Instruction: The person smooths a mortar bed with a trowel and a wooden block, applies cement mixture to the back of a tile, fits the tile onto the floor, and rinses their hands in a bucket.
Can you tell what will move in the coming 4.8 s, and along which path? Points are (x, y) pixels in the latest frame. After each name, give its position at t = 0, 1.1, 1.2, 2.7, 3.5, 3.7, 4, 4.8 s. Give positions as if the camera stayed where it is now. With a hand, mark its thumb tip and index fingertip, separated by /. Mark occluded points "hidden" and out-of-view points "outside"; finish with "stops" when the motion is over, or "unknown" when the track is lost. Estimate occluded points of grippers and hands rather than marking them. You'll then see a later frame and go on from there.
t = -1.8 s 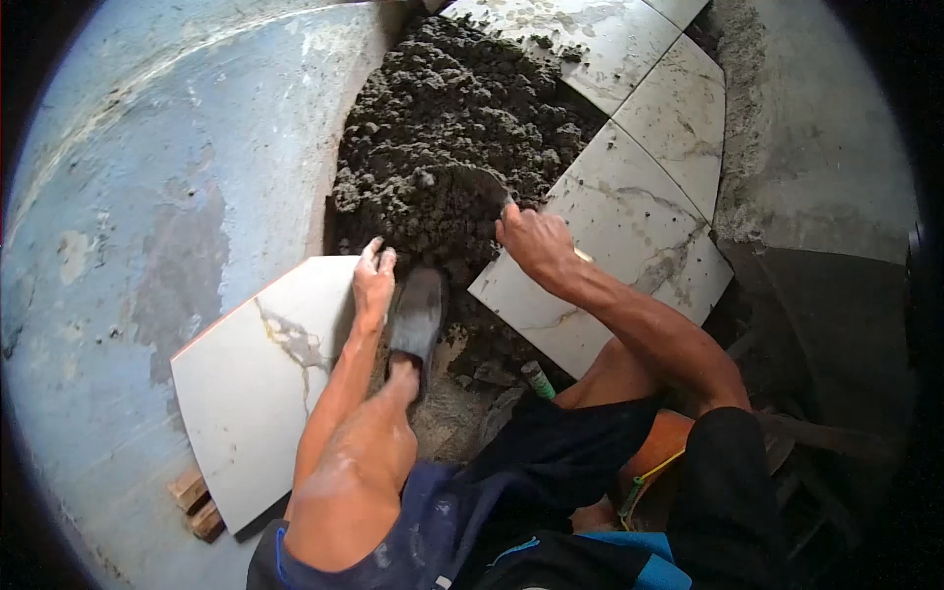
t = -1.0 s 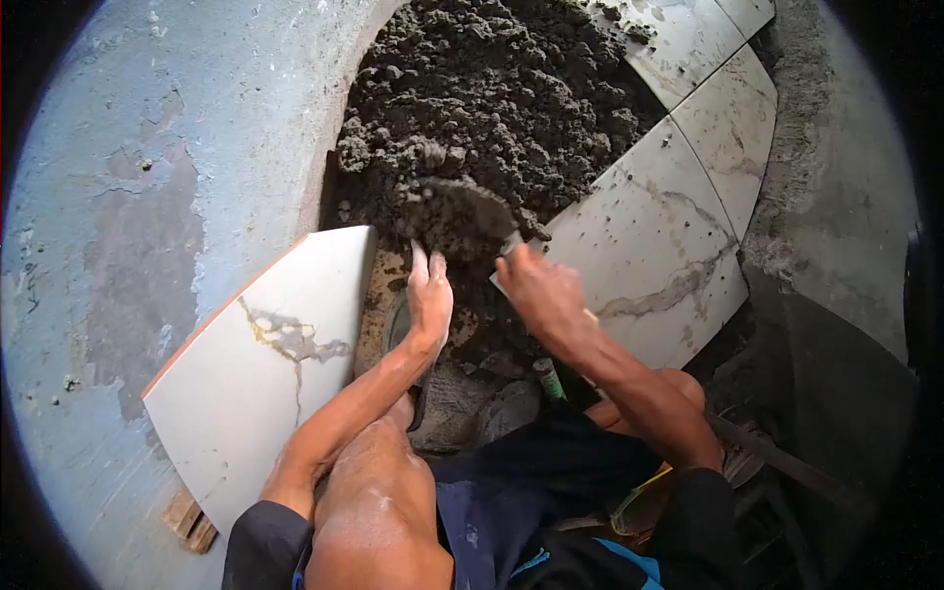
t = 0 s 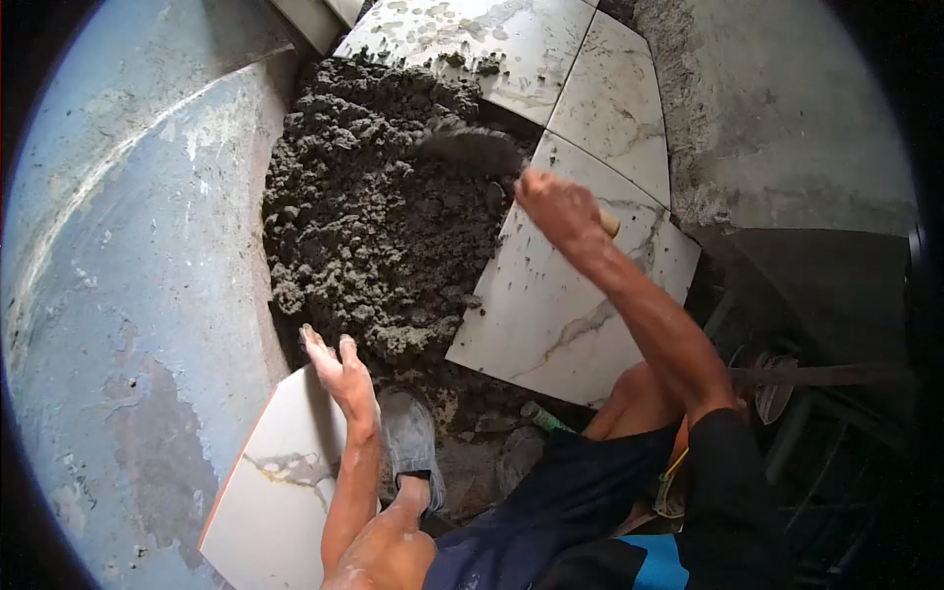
steel trowel with wooden handle: (499, 156) (447, 38) (432, 42) (569, 129) (686, 288) (687, 297) (678, 322) (666, 322)
left hand: (343, 340)/(305, 328) (331, 334)/(308, 310) (330, 332)/(309, 309) (427, 151)/(416, 130) (475, 109)/(480, 106) (465, 106)/(465, 105) (477, 117)/(480, 113) (491, 128)/(490, 124)
right hand: (521, 188)/(536, 192) (471, 52)/(478, 43) (456, 52)/(465, 46) (594, 162)/(603, 164) (691, 327)/(684, 343) (686, 333)/(682, 350) (678, 356)/(674, 377) (667, 359)/(662, 378)

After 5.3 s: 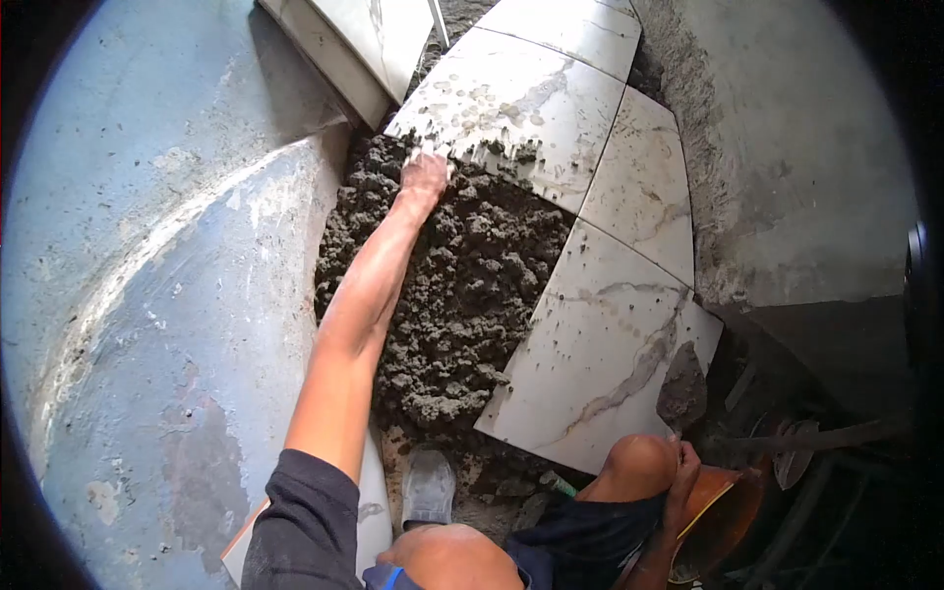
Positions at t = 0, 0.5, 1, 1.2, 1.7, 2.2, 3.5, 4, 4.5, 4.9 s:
steel trowel with wooden handle: (681, 401) (697, 432) (725, 415) (719, 420) (719, 420) (719, 420) (719, 420) (719, 420) hidden hidden
long wooden screed block: (819, 440) (819, 440) (819, 440) (859, 446) (834, 475) (677, 259) (545, 195) (524, 213) (533, 299) (538, 288)
left hand: (455, 167)/(439, 155) (413, 164)/(419, 157) (451, 182)/(458, 162) (478, 246)/(464, 246) (449, 285)/(435, 266) (511, 324)/(503, 299) (394, 477)/(387, 450) (391, 480)/(387, 453) (399, 476)/(397, 449) (395, 475)/(393, 448)
right hand: (676, 437)/(672, 455) (706, 440)/(693, 447) (742, 413)/(744, 423) (792, 440)/(803, 449) (860, 481)/(857, 490) (655, 238)/(672, 223) (546, 195)/(552, 168) (531, 220)/(532, 187) (557, 294)/(556, 260) (560, 282)/(559, 248)

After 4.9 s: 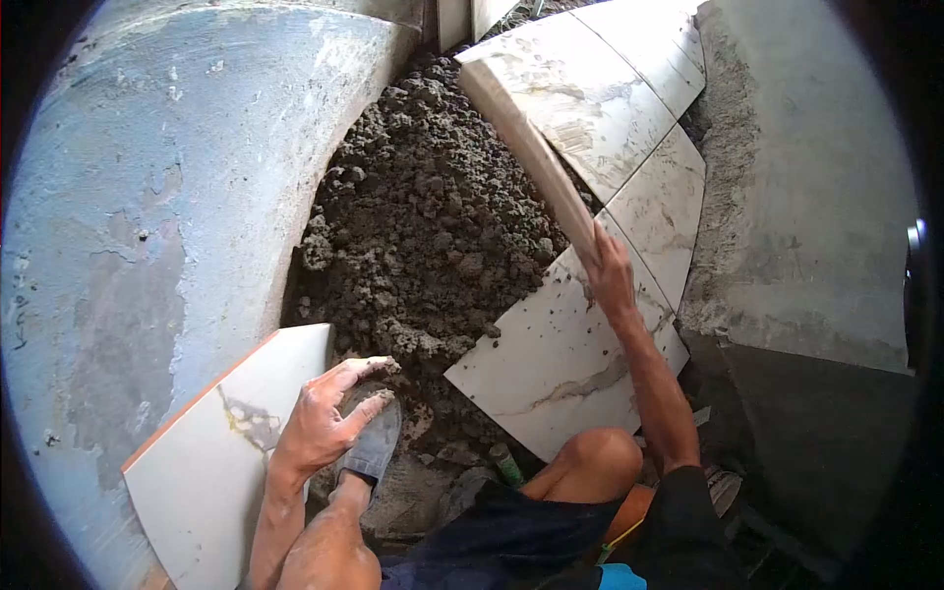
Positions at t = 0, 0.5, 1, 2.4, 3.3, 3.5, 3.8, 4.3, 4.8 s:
long wooden screed block: (587, 243) (543, 172) (531, 222) (498, 301) (478, 261) (475, 293) (507, 286) (508, 323) (500, 341)
white marbled tile with brown back: (224, 450) (224, 450) (224, 450) (224, 450) (224, 450) (224, 450) (224, 450) (222, 467) (225, 482)
left hand: (381, 400)/(385, 365) (360, 405)/(363, 370) (354, 412)/(356, 377) (345, 408)/(345, 373) (349, 405)/(351, 373) (341, 402)/(344, 372) (310, 376)/(303, 342) (259, 372)/(248, 351) (222, 372)/(214, 384)
right hand: (583, 255)/(595, 223) (538, 179)/(551, 148) (526, 234)/(527, 196) (504, 314)/(493, 279) (490, 280)/(480, 242) (485, 310)/(474, 276) (513, 302)/(511, 266) (513, 342)/(508, 307) (507, 361)/(500, 330)

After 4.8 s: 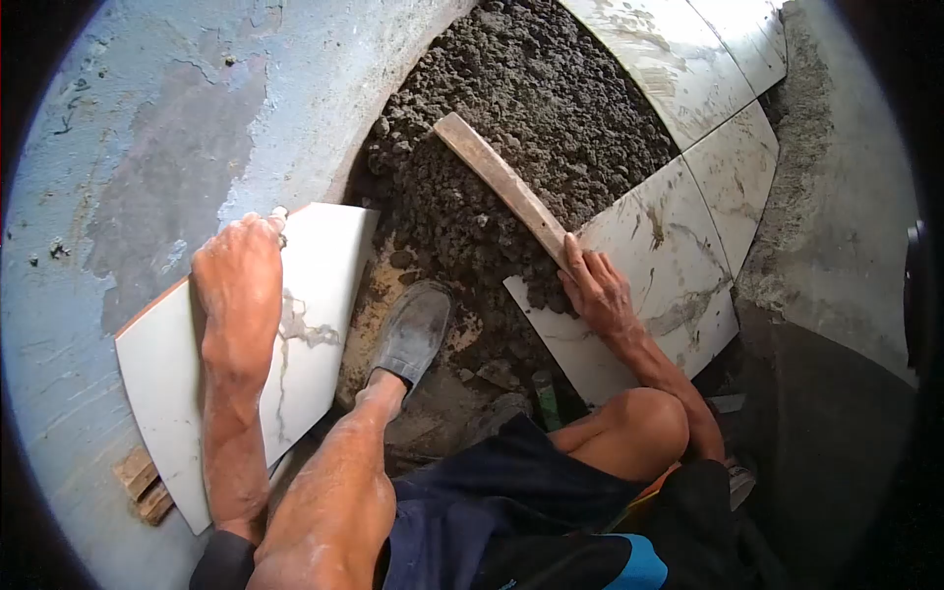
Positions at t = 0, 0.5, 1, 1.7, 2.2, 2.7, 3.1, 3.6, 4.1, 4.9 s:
long wooden screed block: (568, 254) (556, 265) (517, 251) (533, 178) (548, 232) (565, 291) (563, 348) (729, 326) (735, 270) (753, 267)
white marbled tile with brown back: (248, 354) (249, 367) (247, 363) (239, 356) (249, 344) (248, 344) (247, 344) (276, 318) stops
left hand: (275, 222)/(263, 239) (273, 221)/(272, 224) (279, 218)/(273, 226) (282, 213)/(273, 231) (280, 222)/(272, 229) (298, 227)/(275, 228) (278, 215)/(267, 224) (452, 104)/(452, 86) (482, 25)/(476, 12) (485, 28)/(482, 26)
right hand: (572, 275)/(572, 238) (556, 276)/(561, 243) (522, 261)/(520, 229) (537, 198)/(537, 161) (543, 238)/(540, 204) (559, 297)/(557, 266) (560, 349)/(551, 327) (712, 338)/(737, 308) (719, 327)/(752, 292) (737, 321)/(771, 290)

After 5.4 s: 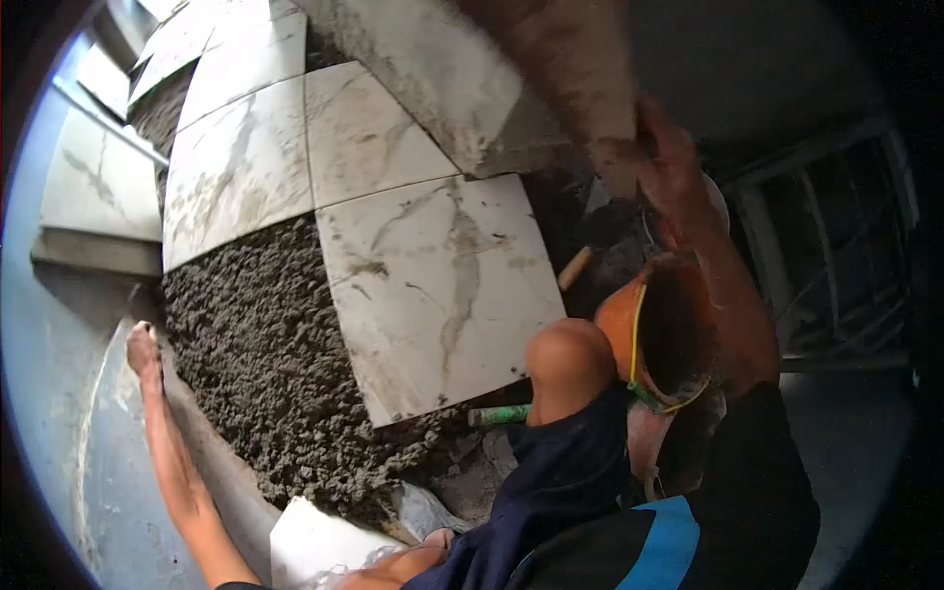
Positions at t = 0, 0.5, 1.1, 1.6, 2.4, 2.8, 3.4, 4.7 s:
long wooden screed block: (597, 103) (717, 132) (730, 140) (739, 147) stops
white marbled tile with brown back: (325, 558) (325, 558) (325, 558) outside (328, 589) outside outside (650, 500)
orange bucket with yellow handle: (661, 332) (661, 332) (661, 332) (661, 332) (659, 341) (645, 339) (625, 338) (600, 331)
left hand: (148, 324)/(148, 320) (194, 378)/(175, 359) outside outside outside outside outside (443, 576)/(443, 552)
right hand: (612, 147)/(612, 90) (753, 114)/(762, 108) (676, 232)/(673, 210) (687, 266)/(679, 258) (698, 375)/(698, 378) (685, 384)/(679, 388) (660, 380)/(648, 389) unknown

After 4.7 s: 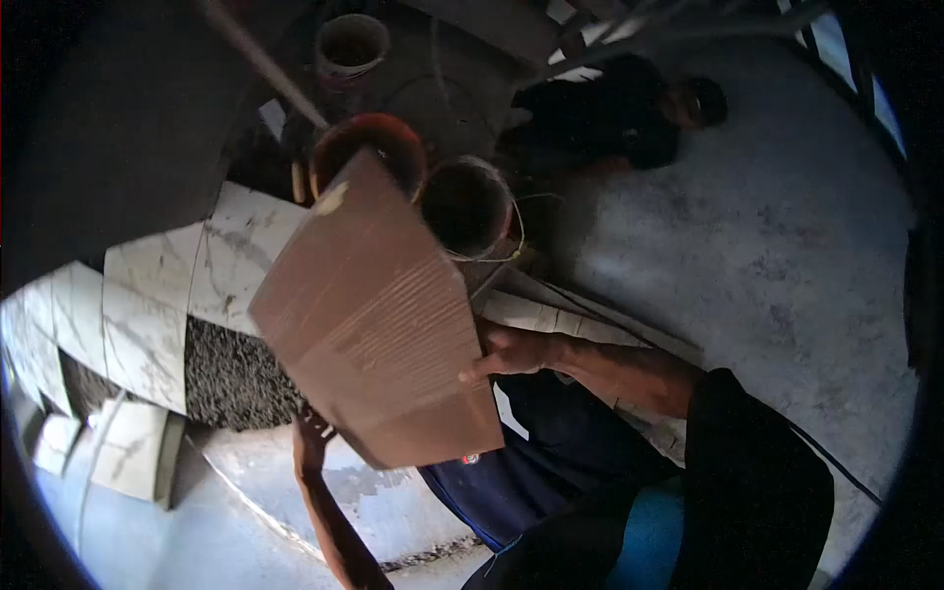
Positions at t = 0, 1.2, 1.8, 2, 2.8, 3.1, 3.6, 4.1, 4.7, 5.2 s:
steel trowel with wooden handle: (297, 159) (297, 159) (297, 159) (297, 159) (297, 159) (294, 155) (289, 148) (248, 221) (507, 221) (486, 213)
white marbled tile with brown back: (376, 317) (364, 196) (367, 184) stops
left hand: (294, 412)/(311, 400) (295, 217)/(301, 239) (293, 251)/(295, 255) (322, 333)/(326, 337) (380, 392)/(376, 393) (377, 335)/(360, 336) (359, 326)/(340, 325) (393, 325)/(379, 324) (442, 267)/(439, 265) (445, 271)/(444, 264)
right hand: (464, 371)/(441, 336) (439, 174)/(448, 171) (419, 312)/(421, 310) (408, 343)/(404, 332) (297, 331)/(303, 331) (256, 201)/(263, 201) (256, 178)/(265, 174) (249, 251)/(260, 253) (516, 251)/(530, 246) (491, 210)/(485, 207)

